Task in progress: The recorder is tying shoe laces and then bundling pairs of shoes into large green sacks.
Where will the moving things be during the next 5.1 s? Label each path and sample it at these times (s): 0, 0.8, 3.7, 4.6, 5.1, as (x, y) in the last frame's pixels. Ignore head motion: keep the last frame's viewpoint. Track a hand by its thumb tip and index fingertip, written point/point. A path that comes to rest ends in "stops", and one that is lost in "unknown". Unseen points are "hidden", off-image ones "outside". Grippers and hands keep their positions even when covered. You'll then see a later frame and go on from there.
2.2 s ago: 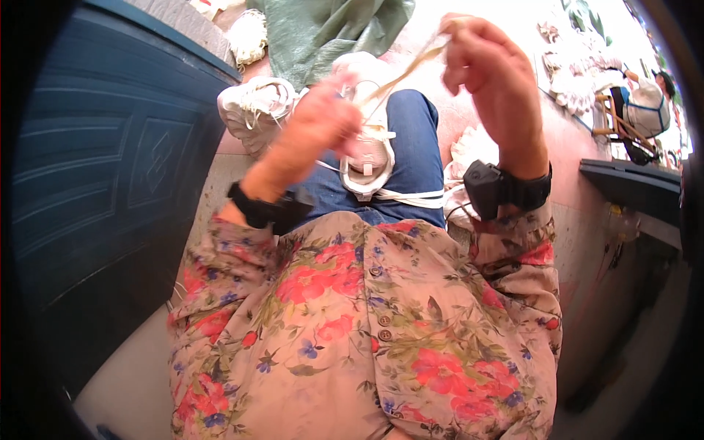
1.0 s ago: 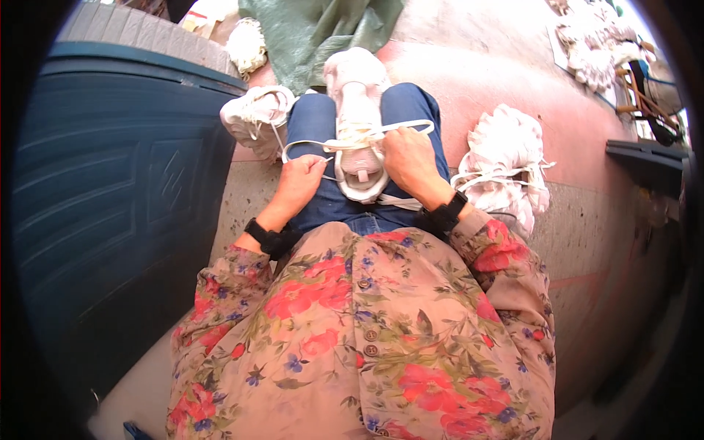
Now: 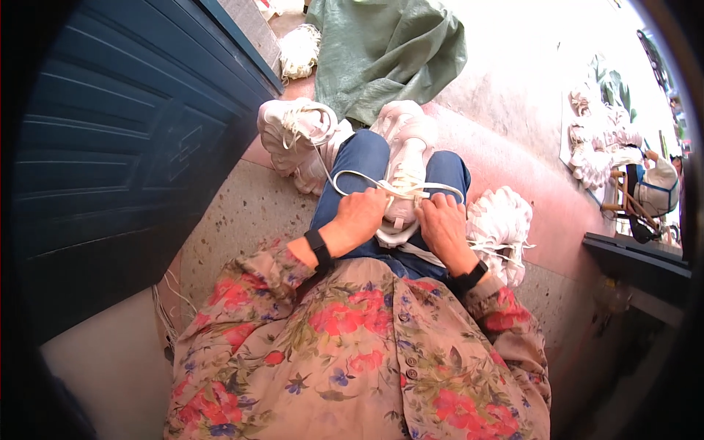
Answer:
laced pale pink shoe uppers: (404, 176) (407, 172) outside hidden hidden
left hand: (380, 206)/(378, 202) (381, 213)/(384, 209) (266, 426)/(263, 434) (266, 194)/(265, 187) (375, 187)/(374, 183)
right hand: (425, 213)/(425, 209) (416, 219)/(417, 213) (462, 144)/(463, 143) (480, 182)/(482, 176) (477, 185)/(478, 183)

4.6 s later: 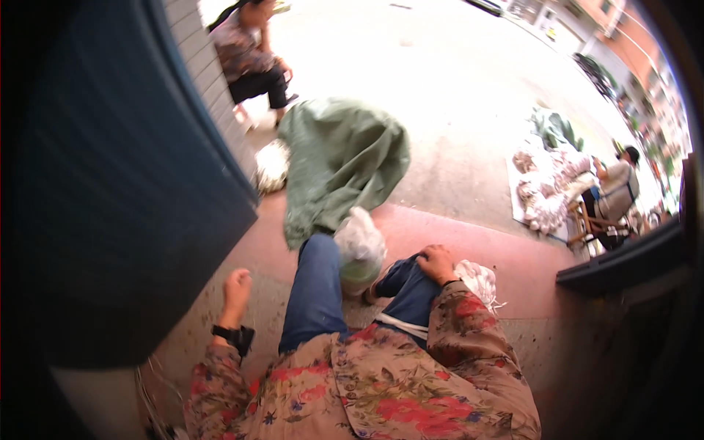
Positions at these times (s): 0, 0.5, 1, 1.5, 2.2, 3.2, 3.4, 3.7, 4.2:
large green woven sack: (341, 159) (341, 159) (341, 159) (341, 159) (341, 159) (341, 159) (338, 158) (343, 165) (372, 184)
left hand: (240, 281)/(240, 275) (326, 274)/(326, 271) (326, 263)/(325, 265) (325, 228)/(326, 229) (322, 255)/(321, 259) (302, 240)/(303, 238) (303, 243)/(303, 240) (304, 234)/(303, 233) (298, 234)/(298, 233)
right hand: (417, 258)/(419, 253) (414, 261)/(416, 259) (414, 259)/(415, 261) (382, 280)/(387, 277) (404, 256)/(406, 255) (349, 203)/(362, 213) (344, 195)/(346, 203) (390, 180)/(382, 181) (447, 196)/(435, 197)

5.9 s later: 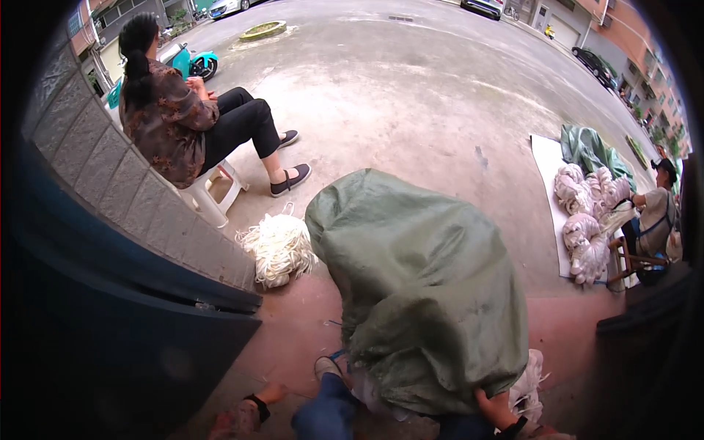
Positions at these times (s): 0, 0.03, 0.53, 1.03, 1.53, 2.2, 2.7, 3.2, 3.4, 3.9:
large green woven sack: (424, 288) (422, 288) (412, 272) (417, 269) (424, 276) (446, 310) (480, 397) stops
bundle of cream shoelaces: (278, 249) (278, 249) (278, 249) (281, 247) (286, 255) (345, 438) outside (603, 420) hidden outside
left hand: (285, 395)/(284, 390) (284, 385)/(283, 380) (267, 296)/(256, 279) (279, 293)/(271, 282) (262, 282)/(266, 281) (230, 413)/(256, 392) unknown
right hand: (476, 394)/(487, 374) (476, 394)/(487, 374) (482, 348)/(494, 332) (484, 354)/(494, 335) (469, 381)/(484, 359) (468, 377)/(469, 372) unknown

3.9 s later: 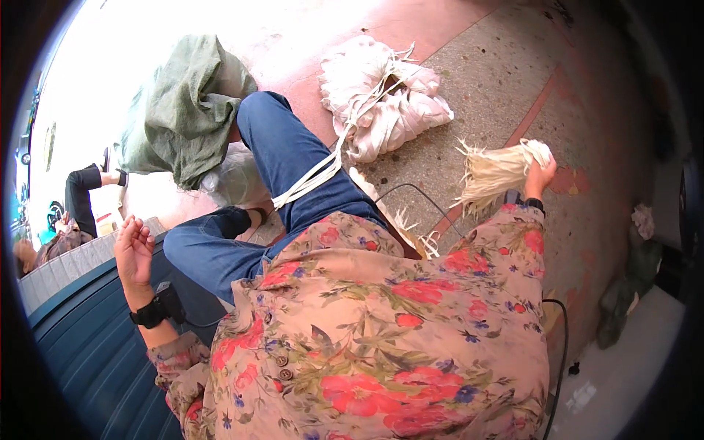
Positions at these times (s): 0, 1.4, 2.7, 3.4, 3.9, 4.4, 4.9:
large green woven sack: (187, 110) (100, 134) (84, 147) (105, 170) (102, 150) (150, 156) (132, 153)
left hand: (130, 222)/(132, 215) (118, 177)/(121, 179) (52, 214)/(50, 202) (48, 207)/(53, 198) (45, 186)/(54, 173) (68, 229)/(70, 232) (154, 154)/(140, 151)
right hand: (535, 154)/(547, 150) (145, 147)/(144, 96) (185, 1)/(171, 13) outside (158, 116)/(138, 84) (157, 62)/(157, 70) (139, 113)/(142, 124)

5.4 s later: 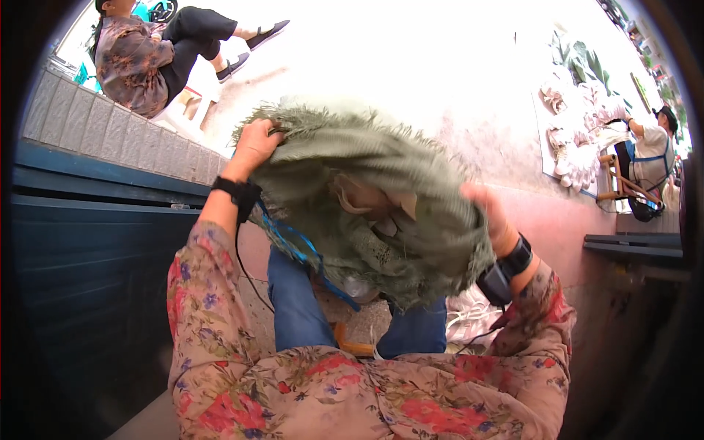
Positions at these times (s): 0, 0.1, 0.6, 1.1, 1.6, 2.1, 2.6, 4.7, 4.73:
large green woven sack: (368, 203) (385, 191) (387, 187) (389, 175) (378, 170) (380, 179) (394, 236) (377, 159) (356, 159)
bundle of unlaced pink shoe uppers: (372, 201) (372, 201) (398, 182) (391, 176) (403, 161) (389, 186) (413, 199) (522, 212) (511, 201)
left hand: (273, 135)/(274, 128) (285, 130)/(285, 112) (386, 191)/(392, 150) (367, 190)/(357, 180) (373, 164)/(357, 147) (347, 194)/(331, 181) (345, 234)/(330, 215) (246, 140)/(261, 134) (229, 146)/(244, 141)
right hand: (458, 193)/(441, 202) (467, 164)/(450, 170) (472, 167)/(460, 166) (505, 152)/(511, 132) (442, 251)/(432, 241) (462, 247)/(458, 235) (437, 198)/(452, 174) (492, 220)/(490, 220) (471, 219)/(469, 217)

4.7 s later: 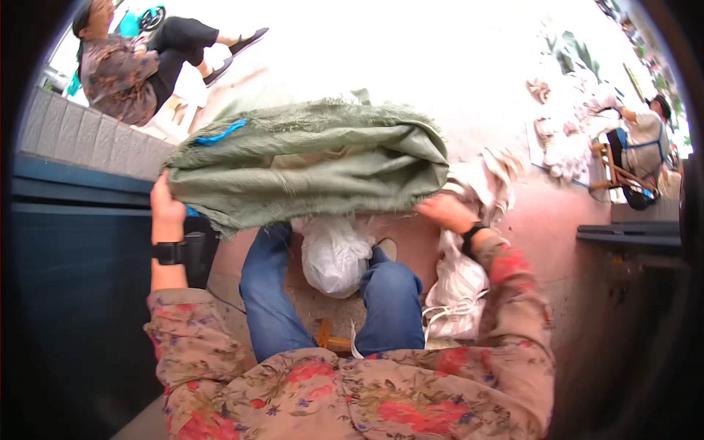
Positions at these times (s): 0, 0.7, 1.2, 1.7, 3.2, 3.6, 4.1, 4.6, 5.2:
large green woven sack: (311, 163) (278, 176) (273, 160) (291, 154) (284, 196) (241, 187) (167, 252) (176, 322) (222, 238)
bundle of unlaced pink shoe uppers: (482, 189) (448, 174) (448, 174) (448, 174) (448, 174) (448, 174) (448, 174) hidden hidden
bundle of unlaced pink shoe uppers: (323, 163) (323, 163) hidden hidden (592, 234) (544, 231) (497, 206) (431, 168) (431, 168)
left hand: (186, 164)/(200, 157) (166, 207)/(183, 196) (196, 253)/(199, 218) (216, 275)/(221, 246) (153, 231)/(155, 218) (69, 275)/(63, 251) (72, 367)/(55, 344) (92, 371)/(102, 360) (139, 307)/(126, 298)
right hand: (436, 212)/(434, 211) (311, 132)/(309, 122) (298, 187)/(298, 179) (309, 184)/(308, 175) (673, 253)/(657, 256) (607, 216)/(603, 224) (515, 220)/(519, 222) (327, 223)/(319, 208) (222, 200)/(237, 178)

